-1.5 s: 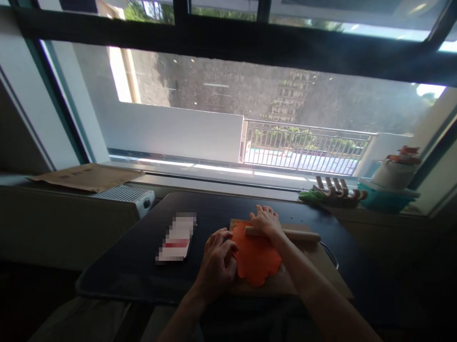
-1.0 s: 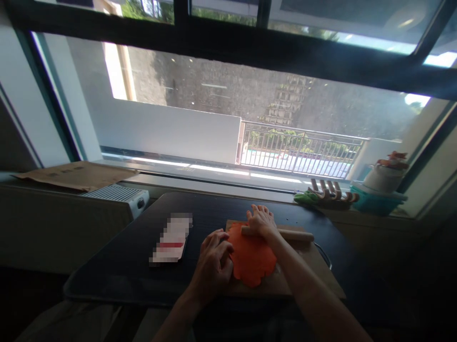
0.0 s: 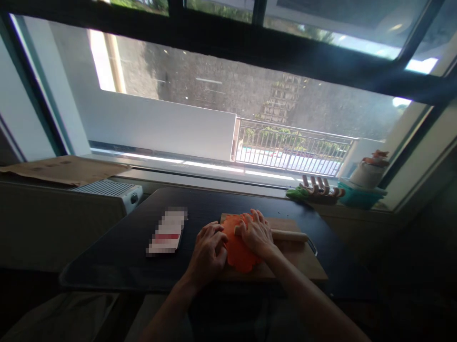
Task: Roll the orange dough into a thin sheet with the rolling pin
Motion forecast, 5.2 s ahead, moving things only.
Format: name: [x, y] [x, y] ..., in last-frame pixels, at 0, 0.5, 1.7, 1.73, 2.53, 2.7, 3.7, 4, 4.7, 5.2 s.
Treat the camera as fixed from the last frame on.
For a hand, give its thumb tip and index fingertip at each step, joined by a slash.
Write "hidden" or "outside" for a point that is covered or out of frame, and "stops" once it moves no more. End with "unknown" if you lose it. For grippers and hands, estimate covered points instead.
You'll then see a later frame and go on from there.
orange dough sheet: [241, 245] [245, 246] [245, 245] [245, 245] [242, 241] [249, 224] [248, 242] stops
wooden rolling pin: [272, 235] [270, 227] [268, 220] [268, 220] [279, 219] [283, 220] [276, 237] [272, 228] [269, 224] [270, 224]
left hand: [220, 247]/[228, 243] [219, 247]/[228, 243] [219, 225]/[227, 218] [220, 223]/[228, 217] [238, 215]/[235, 215] [239, 205]/[236, 204] [219, 252]/[230, 229] [220, 248]/[230, 226] [223, 244]/[230, 226] [224, 244]/[230, 226]
right hand: [242, 221]/[244, 215] [241, 209]/[244, 208] [246, 196]/[247, 200] [248, 198]/[248, 203] [286, 210]/[283, 218] [292, 210]/[286, 221] [254, 208]/[249, 208] [243, 206]/[246, 205] [243, 199]/[245, 205] [245, 203]/[247, 206]

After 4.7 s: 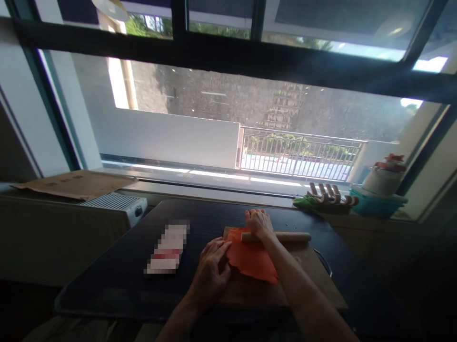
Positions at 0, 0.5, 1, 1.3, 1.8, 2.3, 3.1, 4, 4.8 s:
wooden rolling pin: [276, 237] [277, 238] [280, 244] [276, 234] [277, 236] [280, 243] [279, 236] [275, 230] [272, 226]
left hand: [226, 262]/[233, 242] [227, 262]/[234, 242] [228, 260]/[234, 242] [226, 261]/[233, 242] [225, 261]/[233, 242] [226, 261]/[233, 242] [226, 261]/[234, 242] [226, 263]/[235, 259] [233, 232]/[235, 228]
right hand: [247, 211]/[249, 216] [249, 215]/[251, 218] [250, 228]/[251, 228] [251, 212]/[251, 213] [250, 217]/[252, 218] [250, 229]/[251, 230] [248, 219]/[250, 222] [247, 210]/[250, 213] [259, 212]/[259, 220]

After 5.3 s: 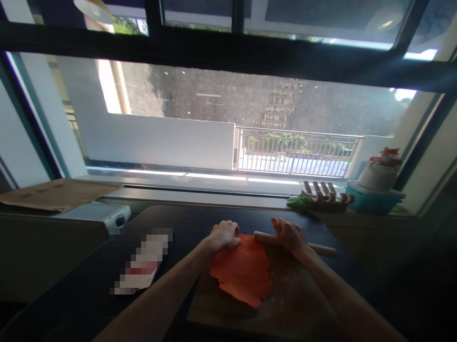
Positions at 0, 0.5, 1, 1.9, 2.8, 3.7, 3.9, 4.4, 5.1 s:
orange dough sheet: [242, 270] [239, 267] [239, 278] stops
wooden rolling pin: [294, 244] [297, 243] [282, 259] [278, 257] [278, 257] [278, 265] [277, 250] [278, 257] [278, 257]
left hand: [237, 241]/[239, 235] [235, 238]/[236, 238] [223, 260]/[217, 238] [203, 289]/[221, 271] [209, 286]/[219, 275] stops
right hand: [273, 221]/[276, 231] [277, 220]/[277, 230] [260, 237]/[260, 249] [236, 234]/[237, 231] [233, 233]/[238, 229] [229, 245]/[234, 240] [235, 225]/[240, 223] [231, 235]/[237, 231] [231, 236]/[237, 233]

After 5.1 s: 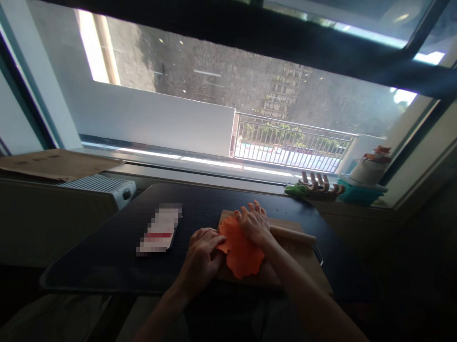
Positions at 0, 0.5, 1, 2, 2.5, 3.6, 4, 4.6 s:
wooden rolling pin: [276, 232] [276, 235] [276, 236] [268, 229] [267, 233] [268, 238] [269, 229] [270, 234]
right hand: [236, 212]/[240, 212] [252, 209]/[248, 207] [243, 215]/[243, 223] [233, 207]/[236, 205] [232, 212]/[234, 208] [230, 217]/[233, 216] [231, 209]/[235, 208] [230, 212]/[233, 215]

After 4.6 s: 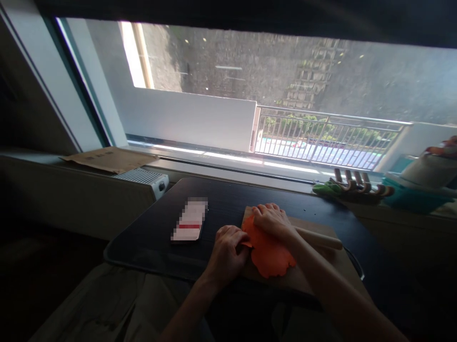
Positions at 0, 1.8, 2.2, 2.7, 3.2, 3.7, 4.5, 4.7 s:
wooden rolling pin: [297, 234] [303, 237] [302, 233] [301, 232] [302, 233] [298, 232] [321, 224] [331, 232]
left hand: [245, 245]/[251, 242] [254, 248]/[254, 243] [254, 248]/[254, 242] [253, 248]/[253, 243] [253, 248]/[253, 242] [246, 248]/[253, 242] [262, 221]/[261, 218] [266, 209]/[264, 209]
right hand: [255, 208]/[256, 211] [263, 218]/[261, 213] [261, 210]/[262, 205] [259, 210]/[258, 208] [258, 211]/[259, 207] [256, 212]/[256, 208] [299, 202]/[299, 213] [310, 206]/[308, 219]

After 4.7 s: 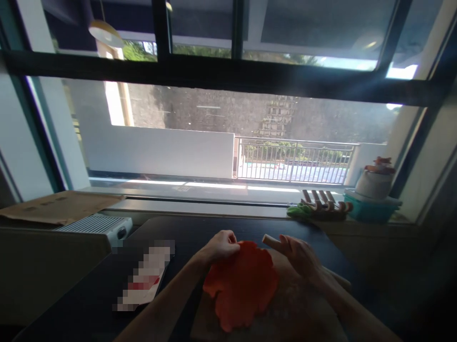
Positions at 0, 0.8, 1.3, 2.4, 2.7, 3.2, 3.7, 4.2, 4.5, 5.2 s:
orange dough sheet: [241, 283] [240, 299] [240, 300] [238, 300] [241, 299] [240, 299] [242, 298] [244, 287] [247, 281] [240, 285]
wooden rolling pin: [306, 261] [273, 265] [272, 260] [277, 275] [274, 261] [272, 255] [277, 260] [297, 257] [291, 267] [278, 278]
left hand: [238, 246]/[236, 246] [215, 270]/[216, 254] [214, 272]/[215, 256] [215, 271]/[217, 255] [214, 272]/[216, 256] [213, 273]/[216, 256] [215, 269]/[217, 255] [232, 244]/[231, 250] [224, 266]/[223, 251] [219, 278]/[220, 259]
right hand: [282, 235]/[284, 250] [241, 240]/[243, 240] [238, 240]/[243, 234] [237, 257]/[241, 252] [238, 239]/[242, 241] [240, 227]/[245, 231] [240, 236]/[243, 235] [269, 229]/[269, 237] [262, 238]/[262, 249] [233, 254]/[238, 251]

